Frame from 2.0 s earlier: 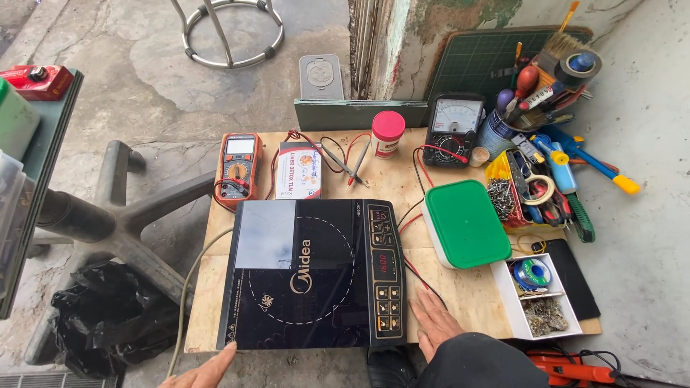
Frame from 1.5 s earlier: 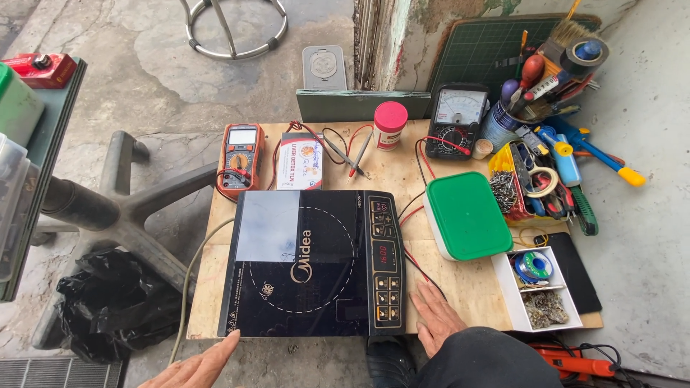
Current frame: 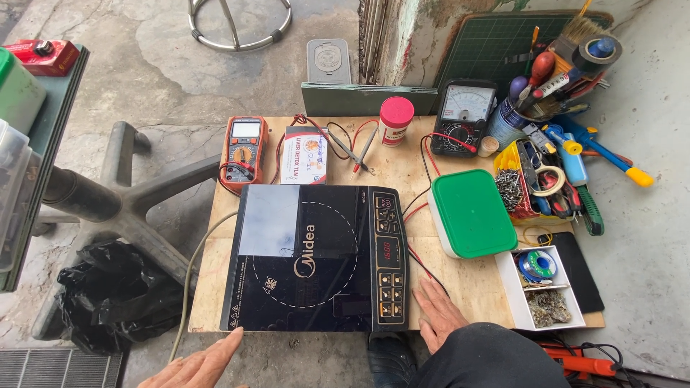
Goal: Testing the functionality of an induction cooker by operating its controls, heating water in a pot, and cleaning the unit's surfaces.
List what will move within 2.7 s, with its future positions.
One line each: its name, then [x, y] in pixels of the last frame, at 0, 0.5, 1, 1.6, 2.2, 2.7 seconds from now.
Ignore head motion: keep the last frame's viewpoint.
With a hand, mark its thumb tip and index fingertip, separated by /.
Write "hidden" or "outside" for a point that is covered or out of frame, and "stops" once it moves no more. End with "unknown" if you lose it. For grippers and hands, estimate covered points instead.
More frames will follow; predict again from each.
right hand: [423, 320]/[416, 290] [423, 320]/[416, 290] [422, 291]/[419, 266] [407, 254]/[396, 227] [413, 258]/[397, 227] [412, 261]/[397, 228]

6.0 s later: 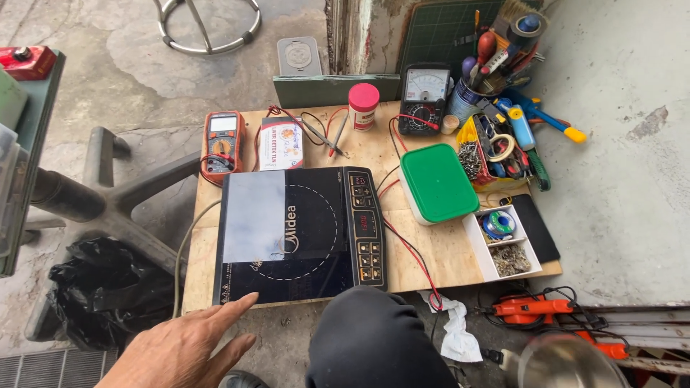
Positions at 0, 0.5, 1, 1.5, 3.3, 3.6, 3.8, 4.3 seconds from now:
stainless steel pot: [565, 366] [404, 245] [295, 225] [276, 213] [575, 312] [575, 335] [567, 321] [557, 298]
left hand: [252, 343]/[256, 293] [264, 301]/[265, 269] [230, 212]/[251, 201] [277, 226]/[304, 204] [442, 340]/[456, 312] [449, 339]/[443, 309] [439, 331]/[440, 321] [460, 336]/[456, 330]
right hand: [565, 355]/[553, 361] [447, 246]/[474, 259] [349, 210]/[373, 214] [336, 199]/[361, 202] [616, 343]/[612, 330] [617, 361]/[612, 359] [604, 343]/[631, 349] [595, 317]/[587, 320]

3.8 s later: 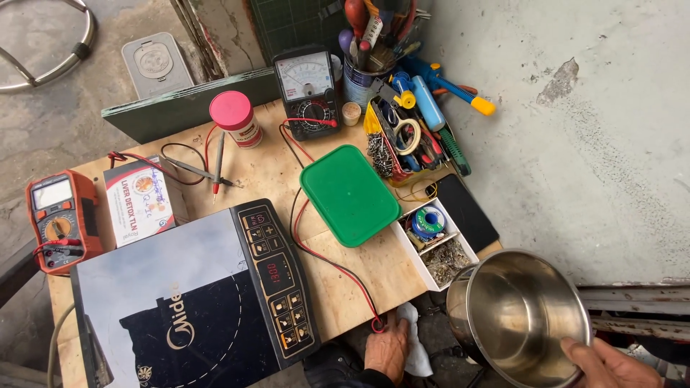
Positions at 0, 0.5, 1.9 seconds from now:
stainless steel pot: [521, 318] [505, 306] [164, 360]
white tissue: [415, 343] [426, 351] outside
left hand: [403, 341]/[402, 329] [423, 349]/[418, 342] outside/[91, 368]
right hand: [561, 341]/[588, 335] [547, 325]/[540, 325] [217, 312]/[244, 311]

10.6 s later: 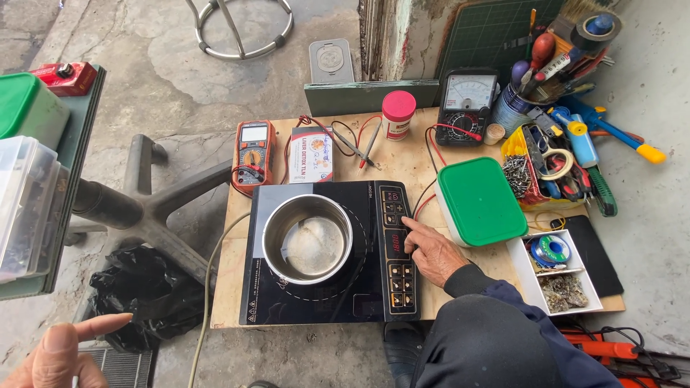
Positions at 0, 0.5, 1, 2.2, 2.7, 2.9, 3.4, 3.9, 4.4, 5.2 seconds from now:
white tissue: hidden hidden hidden [98, 367] [91, 378] [93, 379] [102, 377] [107, 379] [69, 382] [249, 347]

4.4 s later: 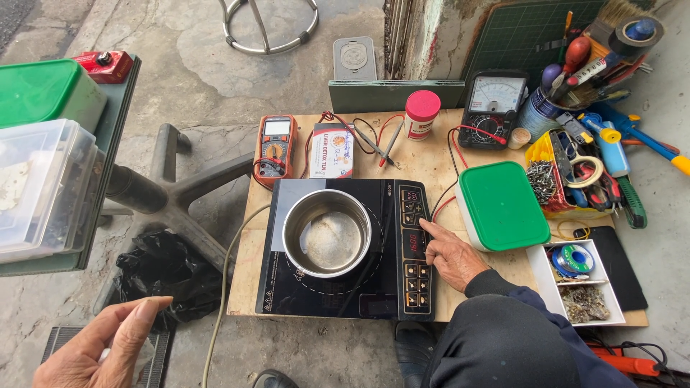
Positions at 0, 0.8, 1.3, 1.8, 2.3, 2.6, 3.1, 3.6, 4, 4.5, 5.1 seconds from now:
white tissue: [106, 355] [269, 336] [326, 329] [330, 325] [338, 333] [367, 356] [406, 387] [407, 381] [392, 374] [388, 297] [384, 318]
left hand: [151, 301]/[165, 308] [271, 323]/[269, 307] [314, 276]/[323, 284] [323, 275]/[331, 285] [330, 283]/[339, 288] unknown
right hand: [445, 260]/[435, 265] [444, 260]/[435, 266] [443, 263]/[432, 267] [442, 263]/[432, 267] [443, 263]/[432, 266] [476, 285]/[461, 280] [665, 285]/[649, 261] [494, 289]/[488, 243] [404, 379]/[390, 362] [393, 296]/[392, 296] [391, 322]/[391, 321]

